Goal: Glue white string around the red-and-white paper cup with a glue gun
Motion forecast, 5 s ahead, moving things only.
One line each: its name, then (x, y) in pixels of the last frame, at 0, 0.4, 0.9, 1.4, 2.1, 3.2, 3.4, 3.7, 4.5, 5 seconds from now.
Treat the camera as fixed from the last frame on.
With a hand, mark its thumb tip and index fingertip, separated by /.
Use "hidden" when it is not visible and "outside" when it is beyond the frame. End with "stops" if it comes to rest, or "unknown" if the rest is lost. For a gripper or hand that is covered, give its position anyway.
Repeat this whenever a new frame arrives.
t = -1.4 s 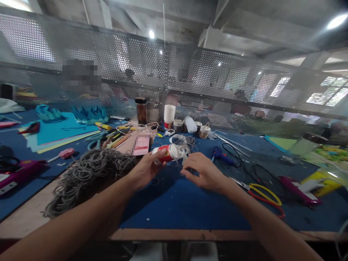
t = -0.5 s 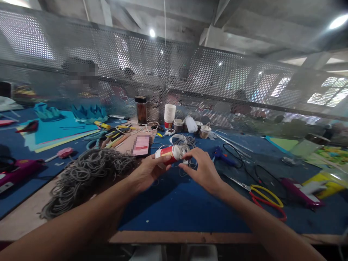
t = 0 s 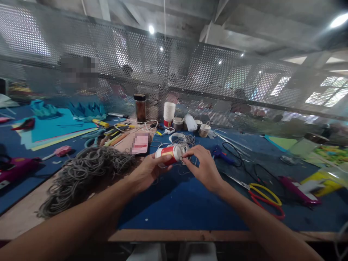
red-and-white paper cup: (168, 154) (168, 155) (168, 155) (166, 152) (169, 155) (172, 158) stops
left hand: (173, 156)/(174, 151) (173, 156)/(174, 152) (175, 157)/(173, 153) (174, 155)/(171, 151) (176, 158)/(174, 154) (181, 167)/(171, 154) stops
right hand: (185, 159)/(184, 157) (185, 159)/(184, 157) (185, 165)/(183, 165) (185, 168)/(182, 160) (184, 166)/(182, 164) (183, 161)/(182, 160) (183, 161)/(182, 159) (184, 160)/(182, 159) (184, 159)/(183, 159) (183, 160)/(185, 160)

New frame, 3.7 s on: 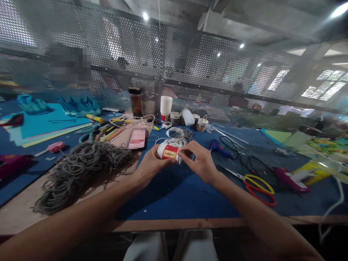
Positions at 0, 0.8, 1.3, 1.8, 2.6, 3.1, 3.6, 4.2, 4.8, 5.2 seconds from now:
red-and-white paper cup: (170, 152) (169, 153) (170, 153) (170, 153) (166, 149) (164, 148) (163, 147) stops
blue glue gun: (217, 146) (217, 146) (217, 146) (217, 146) (216, 146) (216, 143) (204, 146) (198, 156) stops
left hand: (178, 160)/(170, 150) (178, 161)/(170, 149) (178, 161)/(170, 150) (178, 161)/(171, 150) (173, 154)/(169, 147) (171, 152)/(168, 146) (170, 149)/(168, 145) stops
right hand: (181, 154)/(179, 153) (181, 153)/(180, 152) (180, 154)/(182, 153) (182, 149)/(182, 152) (219, 150)/(220, 146) (215, 145)/(216, 140) (197, 153)/(196, 155) (193, 163)/(197, 163) stops

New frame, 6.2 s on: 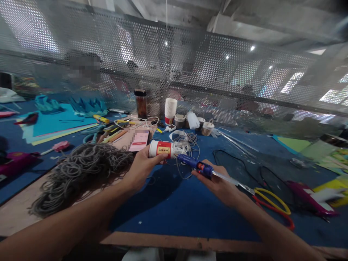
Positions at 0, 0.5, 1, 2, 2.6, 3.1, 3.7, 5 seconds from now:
red-and-white paper cup: (162, 149) (162, 150) (161, 150) (162, 153) (164, 155) stops
blue glue gun: (198, 167) (197, 167) (196, 168) (206, 154) (223, 139) (214, 151) (216, 155) (216, 155)
right hand: (194, 173)/(200, 175) (194, 174)/(200, 176) (194, 174)/(199, 176) (201, 163)/(196, 164) (221, 146)/(219, 146) (217, 158)/(218, 151) (182, 164)/(180, 157) (183, 169)/(181, 167)

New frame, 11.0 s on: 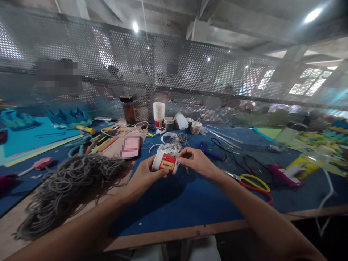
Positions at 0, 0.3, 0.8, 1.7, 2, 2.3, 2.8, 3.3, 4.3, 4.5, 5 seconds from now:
red-and-white paper cup: (166, 162) (166, 162) (166, 163) (165, 161) (162, 159) (161, 158) (160, 155) (155, 153) stops
blue glue gun: (207, 149) (207, 149) (207, 149) (207, 149) (205, 149) (204, 149) (209, 145) (196, 152) (190, 160) stops
left hand: (173, 170)/(170, 161) (173, 170)/(170, 160) (173, 170)/(170, 161) (169, 163)/(170, 160) (167, 161)/(167, 158) (166, 160)/(166, 158) (164, 157)/(164, 156) (160, 153)/(159, 152) stops
right hand: (177, 160)/(179, 160) (178, 160)/(179, 159) (178, 160)/(179, 160) (181, 153)/(179, 155) (189, 151)/(186, 150) (207, 150)/(207, 146) (208, 148)/(209, 145) (189, 159)/(189, 159) (187, 167)/(191, 168) stops

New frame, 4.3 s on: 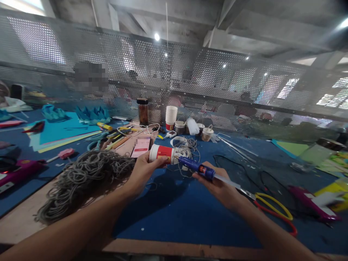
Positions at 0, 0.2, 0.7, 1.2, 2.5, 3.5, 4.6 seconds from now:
blue glue gun: (200, 169) (199, 169) (198, 170) (198, 170) (200, 168) (201, 166) (211, 152)
right hand: (196, 176)/(200, 177) (196, 177)/(199, 177) (195, 179)/(198, 178) (196, 178)/(198, 178) (196, 175)/(202, 177) (196, 173)/(203, 176) (216, 161)/(216, 152)

